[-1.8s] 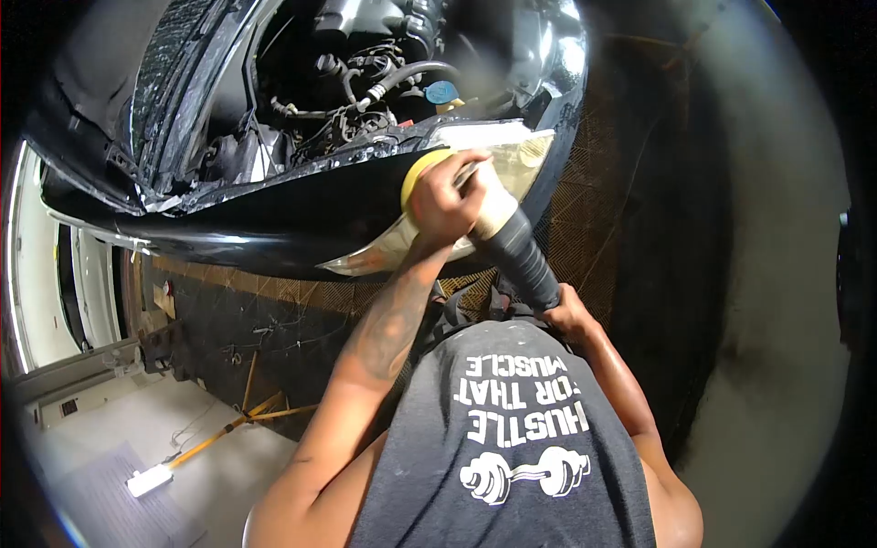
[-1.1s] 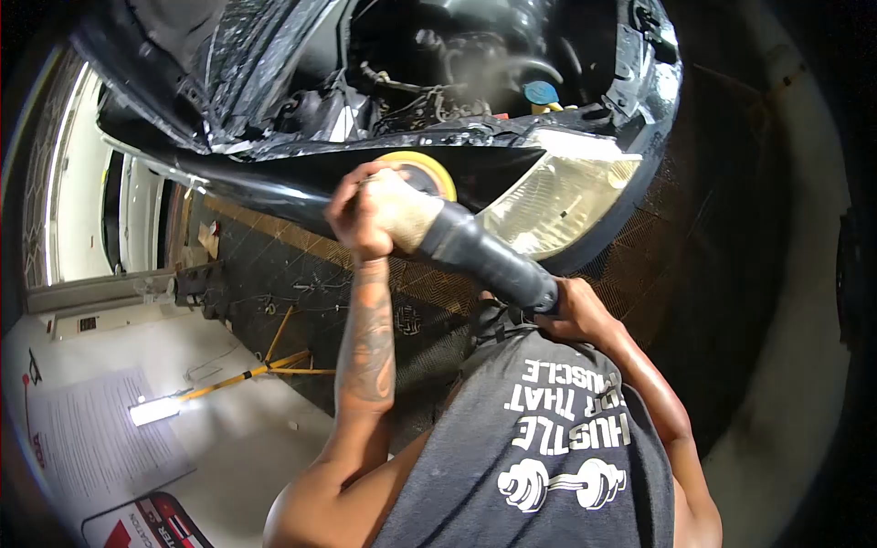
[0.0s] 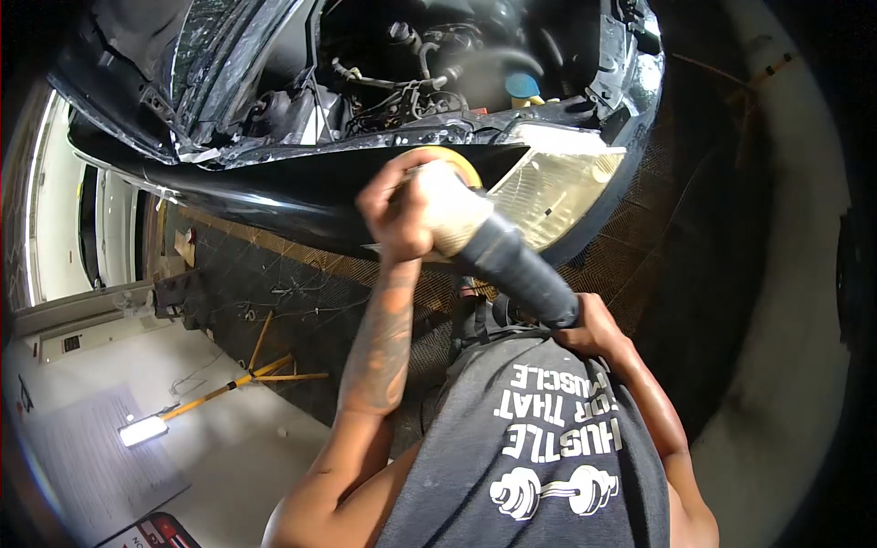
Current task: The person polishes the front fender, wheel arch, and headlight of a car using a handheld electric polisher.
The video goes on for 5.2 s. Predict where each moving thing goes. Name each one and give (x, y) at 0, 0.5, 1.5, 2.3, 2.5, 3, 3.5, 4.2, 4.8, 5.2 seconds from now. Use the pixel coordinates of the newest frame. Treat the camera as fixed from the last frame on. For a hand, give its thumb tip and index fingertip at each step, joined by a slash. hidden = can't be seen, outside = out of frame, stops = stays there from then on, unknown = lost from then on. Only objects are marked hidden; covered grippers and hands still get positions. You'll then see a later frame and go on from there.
black electric polisher with yellow pad: (488, 242) (534, 225) (543, 225) (479, 252) (532, 236) (481, 261) (485, 251) (475, 245) (357, 260) (437, 251)
left hand: (425, 178)/(435, 154) (496, 146)/(506, 134) (513, 145)/(519, 135) (405, 201)/(414, 172) (496, 162)/(504, 148) (416, 197)/(426, 175) (418, 185)/(428, 160) (452, 155)/(470, 145) (306, 171)/(333, 157) (421, 153)/(446, 145)
right hand: (555, 334)/(560, 319) (578, 327)/(583, 314) (579, 326)/(584, 312) (551, 331)/(555, 316) (574, 331)/(580, 320) (542, 338)/(546, 319) (548, 342)/(550, 319) (505, 348)/(514, 341) (404, 367)/(419, 337) (449, 364)/(465, 354)

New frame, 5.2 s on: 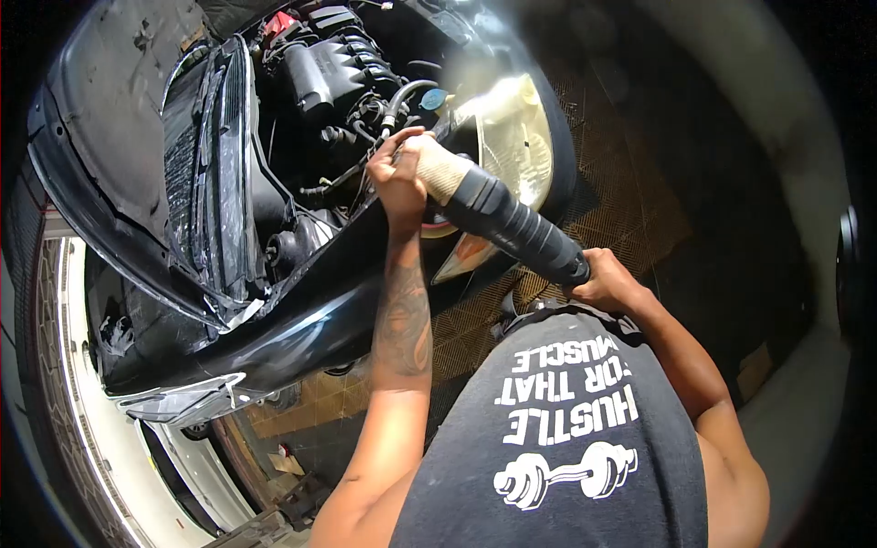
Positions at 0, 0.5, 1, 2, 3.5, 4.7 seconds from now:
black electric polisher with yellow pad: (480, 201) (515, 159) (461, 236) (496, 177) (449, 228) (399, 262)
left hand: (411, 142)/(422, 130) (478, 93)/(478, 89) (410, 156)/(419, 145) (460, 96)/(464, 93) (398, 154)/(409, 143) (331, 210)/(340, 193)
right hand: (570, 289)/(573, 275) (589, 259)/(589, 254) (534, 335)/(541, 323) (558, 291)/(564, 287) (527, 337)/(534, 326) (510, 344)/(510, 326)

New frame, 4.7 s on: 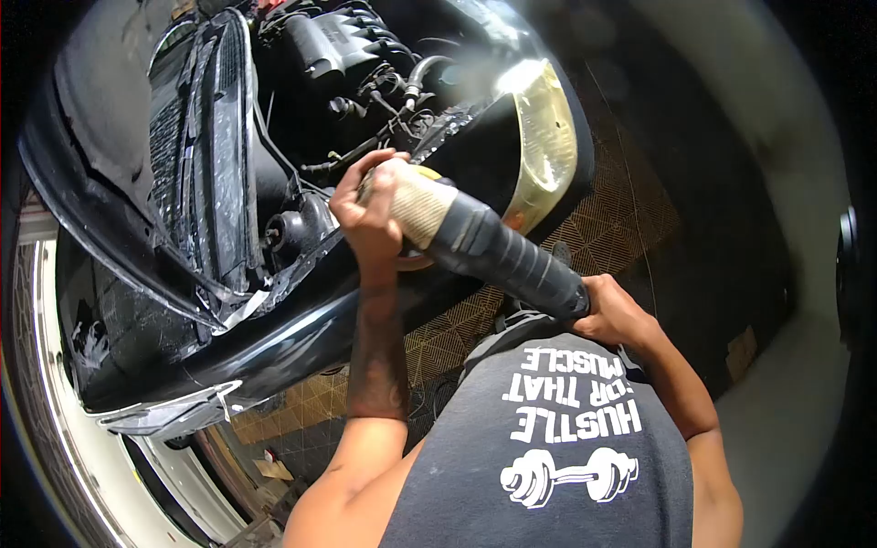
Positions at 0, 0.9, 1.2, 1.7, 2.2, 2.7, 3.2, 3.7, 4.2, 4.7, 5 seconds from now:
black electric polisher with yellow pad: (463, 236) (497, 215) (428, 261) (524, 193) (463, 239) (498, 213) (503, 224) (433, 261) (552, 149) (529, 191) (498, 234)
left hand: (387, 169)/(396, 151) (434, 142)/(440, 129) (341, 208)/(348, 187) (467, 115)/(467, 106) (380, 187)/(388, 167) (430, 145)/(434, 130) (447, 144)/(451, 133) (345, 196)/(356, 176) (505, 70)/(506, 64) (493, 94)/(499, 92) (453, 130)/(463, 121)
right hand: (572, 323)/(568, 305) (589, 312)/(583, 298) (553, 332)/(548, 313) (599, 287)/(600, 278) (573, 285)/(573, 295) (595, 284)/(592, 290) (583, 309)/(578, 311) (543, 348)/(535, 326) (617, 264)/(618, 260) (577, 314)/(584, 306) (548, 360)/(553, 345)

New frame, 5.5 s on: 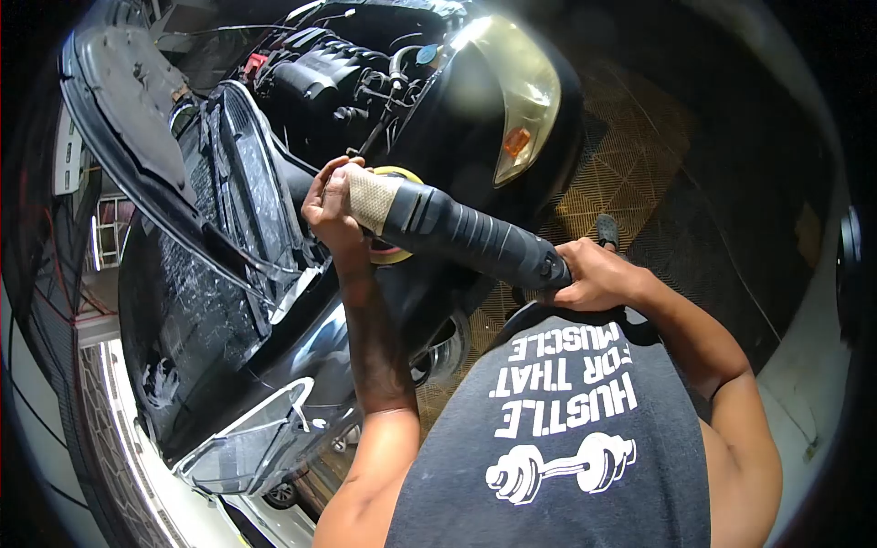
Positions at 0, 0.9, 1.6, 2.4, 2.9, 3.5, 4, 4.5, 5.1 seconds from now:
black electric polisher with yellow pad: (426, 223) (508, 69) (504, 74) (459, 132) (486, 141) (405, 221) (499, 86) (433, 168) (465, 117)
left hand: (338, 171)/(346, 155) (441, 30)/(444, 28) (438, 30)/(442, 28) (389, 103)/(388, 87) (408, 90)/(414, 82) (318, 196)/(324, 179) (435, 41)/(435, 38) (353, 140)/(357, 124) (387, 86)/(393, 75)
right hand: (552, 297)/(556, 280) (620, 142)/(621, 135) (615, 149)/(616, 145) (595, 202)/(593, 193) (606, 219)/(599, 209) (553, 269)/(553, 252) (613, 173)/(612, 167) (583, 225)/(576, 215) (607, 184)/(601, 175)

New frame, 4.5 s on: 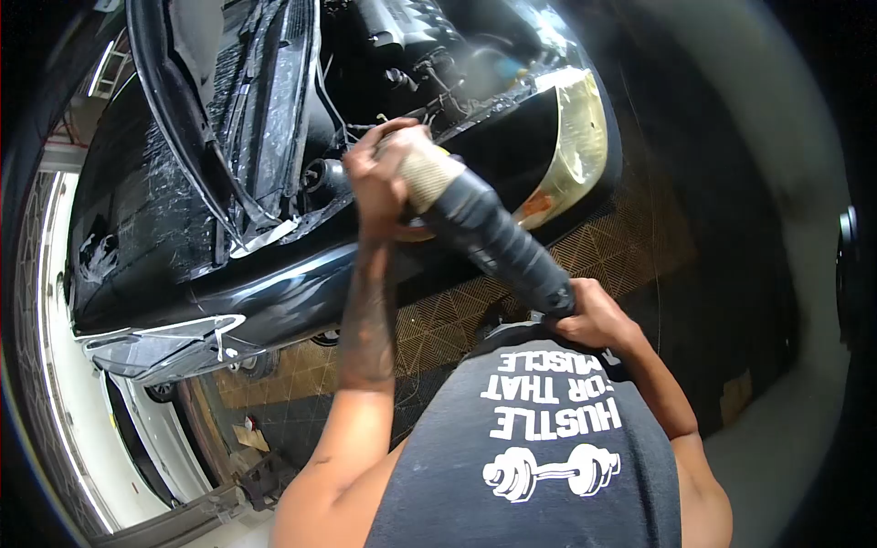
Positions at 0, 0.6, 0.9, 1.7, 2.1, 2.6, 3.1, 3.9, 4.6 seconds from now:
black electric polisher with yellow pad: (462, 210) (515, 176) (569, 165) (390, 250) (520, 192) (374, 249) (526, 167) (412, 230) (580, 157)
left hand: (405, 141)/(417, 125) (466, 104)/(477, 94) (540, 88)/(537, 83) (310, 201)/(322, 183) (463, 112)/(471, 106) (292, 205)/(306, 186) (481, 100)/(485, 88) (331, 173)/(347, 158) (552, 77)/(552, 77)
right hand: (554, 323)/(554, 309) (593, 298)/(593, 286) (622, 284)/(621, 274) (512, 331)/(511, 311) (586, 306)/(582, 289) (508, 328)/(500, 303) (599, 287)/(598, 275) (531, 321)/(529, 300) (620, 273)/(624, 267)

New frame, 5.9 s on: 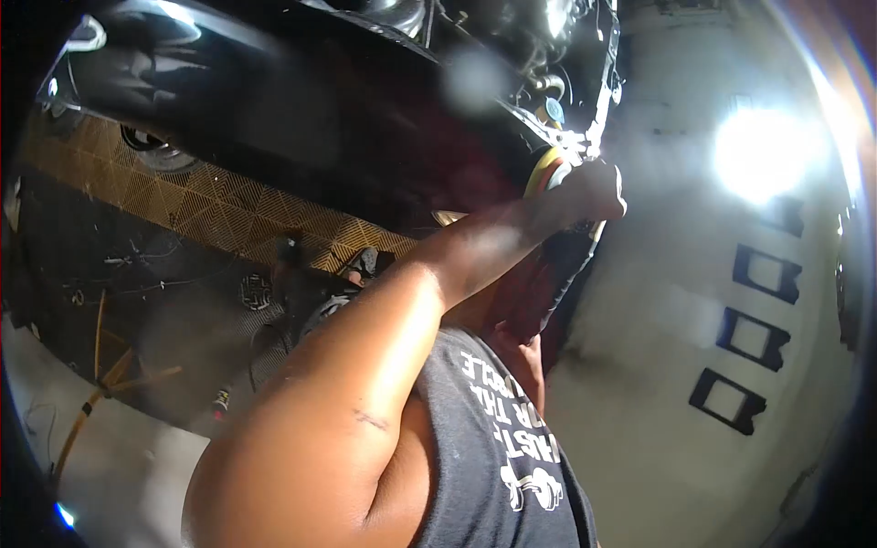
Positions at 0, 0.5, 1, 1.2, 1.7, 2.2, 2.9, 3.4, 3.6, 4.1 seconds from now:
black electric polisher with yellow pad: (565, 249) (557, 220) (551, 224) (560, 229) (525, 232) (388, 189) (578, 229) (524, 235) (454, 221) (318, 199)
left hand: (611, 202)/(609, 192) (635, 153)/(631, 146) (619, 164)/(617, 150) (616, 186)/(617, 181) (591, 170)/(595, 171) (496, 27)/(505, 45) (614, 171)/(620, 174) (595, 173)/(596, 174) (569, 131)/(565, 142) (442, 48)/(464, 65)
right hand: (502, 338)/(503, 329) (498, 339)/(501, 327) (497, 339)/(499, 329) (495, 334)/(497, 328) (439, 343)/(442, 336) (322, 365)/(334, 337) (512, 333)/(506, 333) (410, 349)/(408, 348) (323, 350)/(329, 349) (250, 357)/(268, 341)

